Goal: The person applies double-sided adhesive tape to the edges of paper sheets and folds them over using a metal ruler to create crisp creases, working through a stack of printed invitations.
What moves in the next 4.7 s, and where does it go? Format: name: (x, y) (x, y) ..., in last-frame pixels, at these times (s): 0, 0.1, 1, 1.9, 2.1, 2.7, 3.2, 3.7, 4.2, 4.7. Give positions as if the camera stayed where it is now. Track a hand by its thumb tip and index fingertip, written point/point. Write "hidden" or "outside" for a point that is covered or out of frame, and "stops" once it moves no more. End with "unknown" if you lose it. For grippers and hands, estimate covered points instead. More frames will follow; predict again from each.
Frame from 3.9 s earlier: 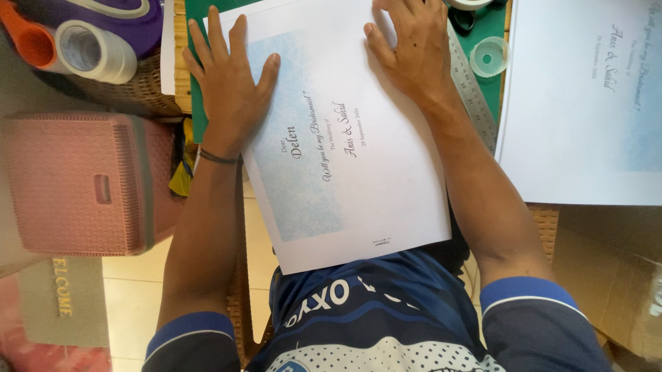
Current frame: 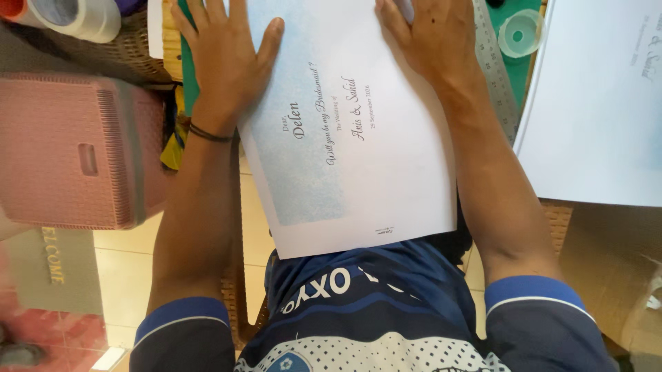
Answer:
invitation sheet printed Delen: (343, 112) (343, 112) (348, 113) (351, 112) (353, 118) (301, 64) (343, 109) (354, 107) (349, 101) (349, 102)
left hand: (278, 25)/outside (280, 27)/outside (289, 38)/outside (288, 32)/outside (289, 33)/outside (200, 9)/outside (233, 11)/outside outside (240, 8)/outside (250, 12)/outside

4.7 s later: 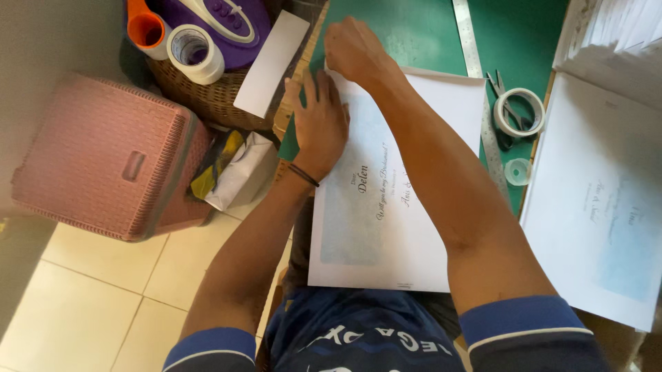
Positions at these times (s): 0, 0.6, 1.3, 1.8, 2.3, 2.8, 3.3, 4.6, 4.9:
invitation sheet printed Delen: (391, 184) (391, 184) (395, 184) (382, 179) (390, 191) (382, 189) (365, 107) (362, 117) (361, 122)
metal ruler: (486, 124) (486, 124) (486, 124) (486, 124) (486, 124) (486, 124) (552, 124) (418, 101) (419, 111)
white tape backing strip: (414, 71) (415, 74) (447, 102) hidden hidden hidden hidden hidden hidden
left hand: (345, 106)/(326, 76) (352, 107)/(328, 76) (354, 108)/(328, 78) (352, 105)/(339, 79) (343, 94)/(344, 72) (377, 283)/(395, 233) (361, 222)/(371, 162) (376, 53)/(363, 33) (373, 54)/(357, 71)
right hand: (333, 54)/(334, 51) (330, 58)/(339, 54) (447, 136)/(447, 132) (604, 202)/(632, 182) (384, 91)/(392, 88) (426, 242)/(443, 204) (476, 251)/(471, 216) (381, 224)/(397, 186) (381, 216)/(400, 180)

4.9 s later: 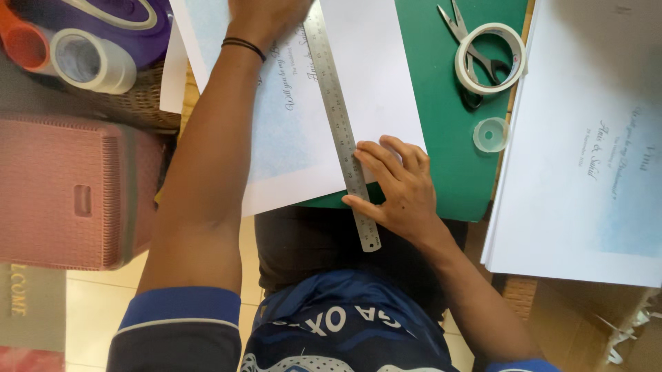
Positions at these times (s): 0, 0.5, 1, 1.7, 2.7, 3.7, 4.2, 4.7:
invitation sheet printed Delen: (305, 88) (305, 88) (313, 85) (286, 83) (309, 69) (280, 83) (287, 79) (274, 71)
metal ruler: (333, 98) (334, 98) (342, 106) (346, 115) (444, 64) (329, 98) (343, 106) (380, 101)
clear round plastic cap: (491, 134) (491, 134) (491, 134) (491, 134) (491, 134) (355, 18) (423, 73) (488, 126)
left hand: outside/(296, 9) outside/(300, 5) (330, 98)/outside (330, 100)/outside (316, 49)/outside (354, 154)/(327, 61) (358, 155)/(326, 54) (396, 153)/(377, 59)
right hand: (344, 199)/(360, 154) (343, 197)/(356, 158) (410, 190)/(432, 150) outside (453, 196)/(453, 153) (356, 47)/(349, 39) (355, 41)/(361, 47) (413, 212)/(420, 190)

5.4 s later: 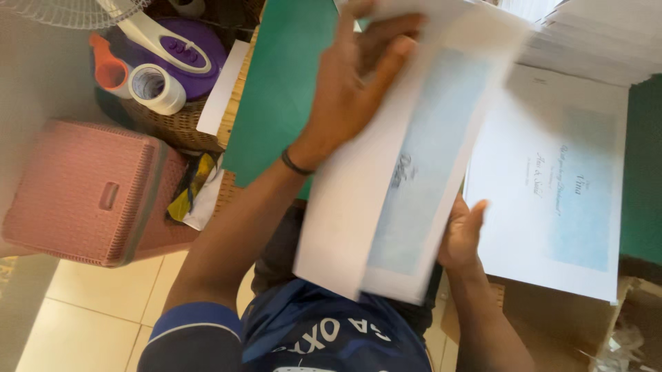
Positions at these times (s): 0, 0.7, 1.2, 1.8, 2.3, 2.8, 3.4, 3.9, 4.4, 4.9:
invitation sheet printed Delen: (405, 155) (314, 120) (309, 127) (307, 131) (306, 133) (311, 124) (319, 121) (312, 108) (305, 117) (309, 113)
metal ruler: (360, 115) (350, 99) (345, 126) (347, 130) (350, 146) (356, 139) (364, 118) (357, 110) (347, 128) (348, 130)
clear round plastic cap: (448, 146) (448, 146) (448, 146) (448, 146) (448, 146) (448, 146) (448, 146) (448, 146) (374, 141) hidden
left hand: (393, 65)/(375, 25) (316, 56)/(294, 24) (335, 59)/(321, 27) (346, 64)/(322, 68) (346, 142)/(331, 87) (350, 141)/(337, 63) (359, 129)/(332, 56) (361, 134)/(352, 86) (355, 166)/(345, 90) (359, 168)/(333, 87)
right hand: (428, 193)/(429, 175) (380, 233)/(380, 193) (360, 215)/(371, 188) (358, 206)/(368, 179) (423, 184)/(397, 176) (348, 47)/(332, 42) (415, 220)/(403, 203) (376, 221)/(377, 181) (383, 170)/(366, 154) (336, 33)/(338, 35)

